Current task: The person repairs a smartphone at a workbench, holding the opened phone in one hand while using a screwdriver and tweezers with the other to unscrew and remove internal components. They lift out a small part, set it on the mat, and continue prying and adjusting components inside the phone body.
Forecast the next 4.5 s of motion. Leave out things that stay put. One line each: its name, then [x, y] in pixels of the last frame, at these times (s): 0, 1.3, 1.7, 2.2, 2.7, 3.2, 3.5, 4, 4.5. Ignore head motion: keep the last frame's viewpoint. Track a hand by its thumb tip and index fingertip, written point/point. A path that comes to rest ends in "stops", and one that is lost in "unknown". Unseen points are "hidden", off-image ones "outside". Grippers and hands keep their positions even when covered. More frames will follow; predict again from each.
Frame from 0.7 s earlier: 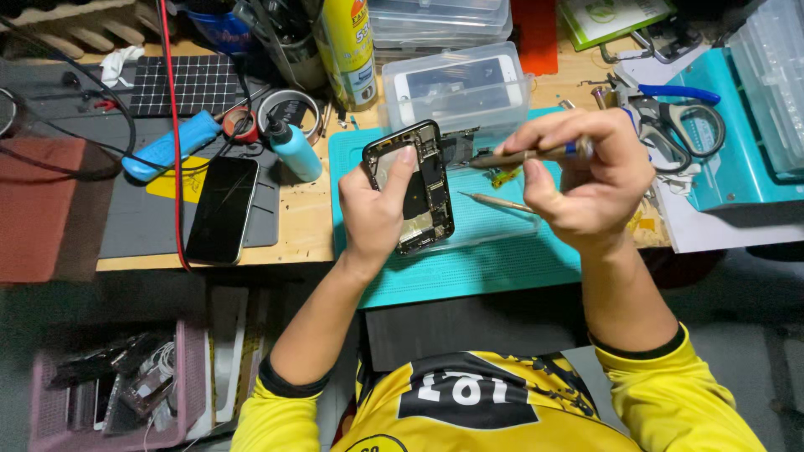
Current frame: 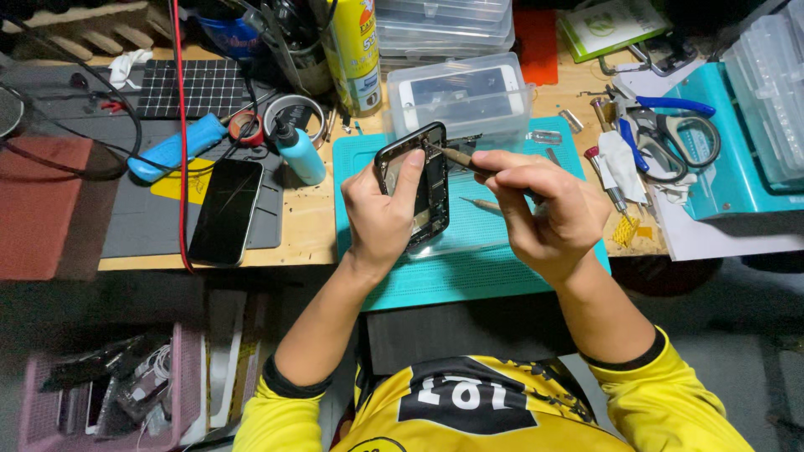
opened black smartphone: [417, 186] [423, 158] [421, 155] [420, 159] [424, 158] [415, 159] [416, 159] [415, 162] [414, 166]
precision screwdriver with blue cap: [475, 163] [490, 167] [485, 164] [482, 166] [488, 169] stops
right hand: [496, 172]/[506, 168] [477, 163]/[475, 157] [468, 164]/[475, 155] [476, 161]/[470, 155] [474, 170]/[473, 152] [465, 173]/[462, 155] [468, 169]/[463, 155] [469, 173]/[469, 158] [472, 176]/[469, 160]

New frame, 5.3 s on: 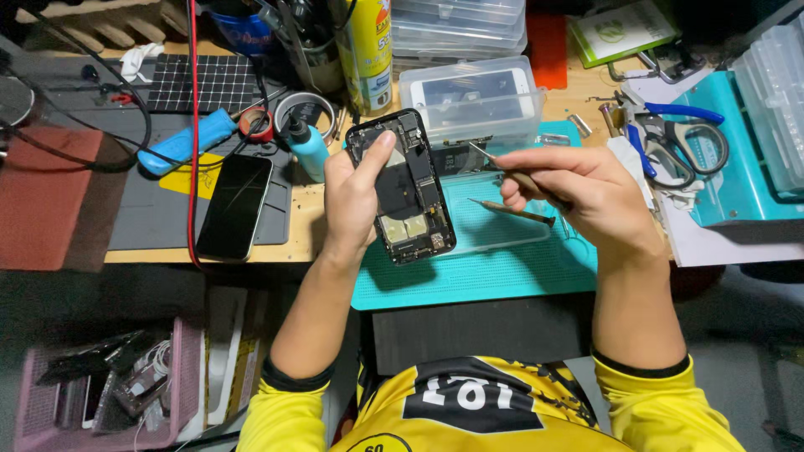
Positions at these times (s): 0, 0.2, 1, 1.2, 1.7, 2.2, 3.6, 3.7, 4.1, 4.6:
opened black smartphone: [402, 187] [400, 187] [412, 185] [412, 183] [419, 174] [413, 174] [432, 178] [430, 178] [430, 174] [435, 181]
precision screwdriver with blue cap: [518, 177] [517, 185] [492, 163] [501, 159] [505, 200] [498, 227] [498, 227] hidden hidden hidden
metal tweezers: hidden hidden hidden hidden hidden hidden [538, 182] [499, 199] [414, 219] [467, 173]
left hand: [388, 139]/[399, 135] [385, 139]/[398, 134] [394, 147]/[409, 148] [389, 146]/[404, 143] [390, 151]/[403, 135] [389, 155]/[397, 138] [412, 165]/[414, 132] [408, 163]/[410, 131] [410, 166]/[409, 129] [428, 174]/[409, 126]
right hand: [537, 177]/[504, 161] [517, 187]/[497, 160] [483, 169]/[481, 182] [497, 159]/[486, 173] [488, 208]/[498, 199] [493, 204]/[501, 195] [544, 178]/[560, 166] [506, 197]/[519, 187] [449, 233]/[458, 224] [469, 183]/[460, 151]

